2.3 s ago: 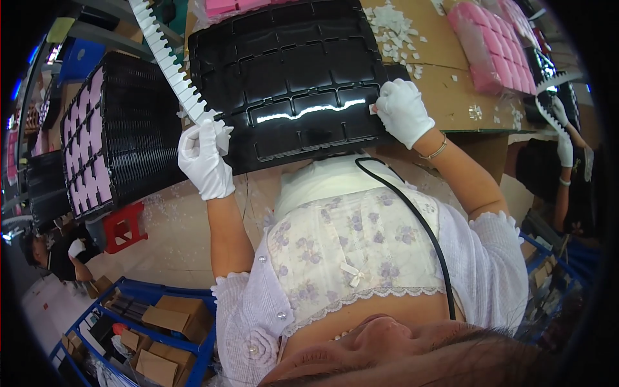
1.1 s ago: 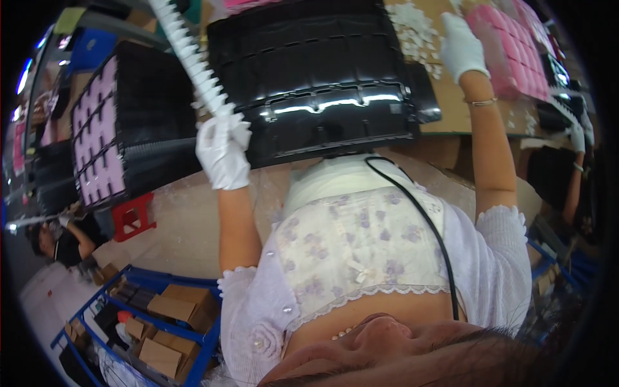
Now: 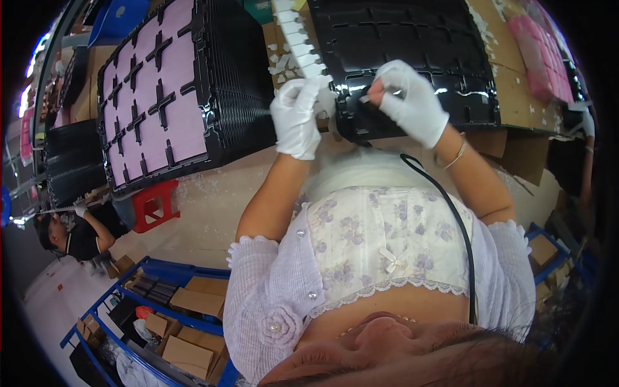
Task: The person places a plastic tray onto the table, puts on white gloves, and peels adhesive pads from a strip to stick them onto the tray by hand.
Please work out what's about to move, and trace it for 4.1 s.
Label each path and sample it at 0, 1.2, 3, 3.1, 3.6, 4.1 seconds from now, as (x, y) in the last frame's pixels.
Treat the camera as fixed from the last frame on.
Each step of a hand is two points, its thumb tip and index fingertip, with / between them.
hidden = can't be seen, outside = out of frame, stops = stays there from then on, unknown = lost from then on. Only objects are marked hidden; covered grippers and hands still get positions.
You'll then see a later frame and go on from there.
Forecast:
white strip of adhesive pads: (301, 46) (295, 58) (302, 49) (301, 49) (296, 54) (302, 52)
left hand: (314, 85)/(317, 87) (305, 97)/(305, 102) (312, 93)/(312, 96) (312, 93)/(312, 97) (308, 96)/(309, 100) (312, 97)/(313, 101)
right hand: (375, 99)/(377, 94) (367, 96)/(367, 95) (362, 98)/(366, 96) (363, 99)/(367, 97) (371, 103)/(374, 103) (365, 98)/(369, 95)

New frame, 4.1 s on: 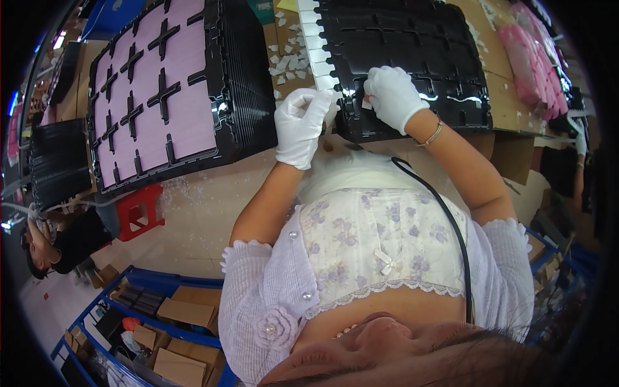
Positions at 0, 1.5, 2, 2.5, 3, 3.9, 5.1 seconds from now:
white strip of adhesive pads: (317, 50) (319, 49) (315, 52) (320, 51) (324, 49) (308, 45) (302, 17)
left hand: (325, 96)/(326, 101) (327, 99)/(328, 105) (322, 101)/(323, 106) (327, 100)/(327, 105) (330, 100)/(331, 105) (313, 90)/(315, 93) (351, 55)/(352, 56)
right hand: (370, 101)/(373, 98) (379, 101)/(379, 102) (381, 98)/(378, 101) (371, 97)/(370, 95) (371, 97)/(374, 96) (394, 67)/(392, 67) (376, 67)/(375, 55)

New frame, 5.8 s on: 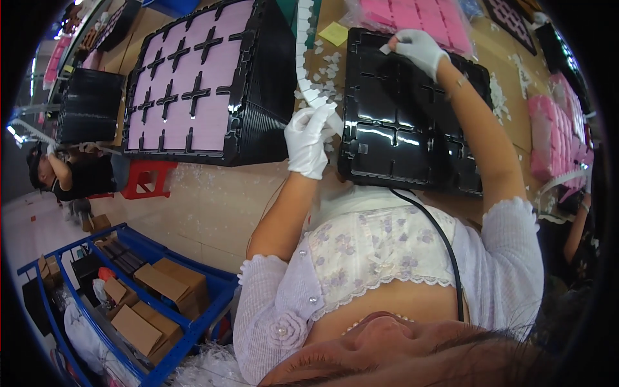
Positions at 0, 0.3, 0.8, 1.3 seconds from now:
white strip of adhesive pads: (301, 66) (301, 66) (326, 56) (329, 45)
small square adhesive pad: (385, 48) (375, 47) (366, 110) (344, 114)
left hand: (324, 111)/(325, 111) (318, 115)/(320, 116) (331, 102)/(333, 102) (322, 97)/(330, 94)
right hand: (392, 49)/(390, 50) (382, 43)/(380, 44) (375, 108)/(373, 108) (344, 117)/(354, 112)

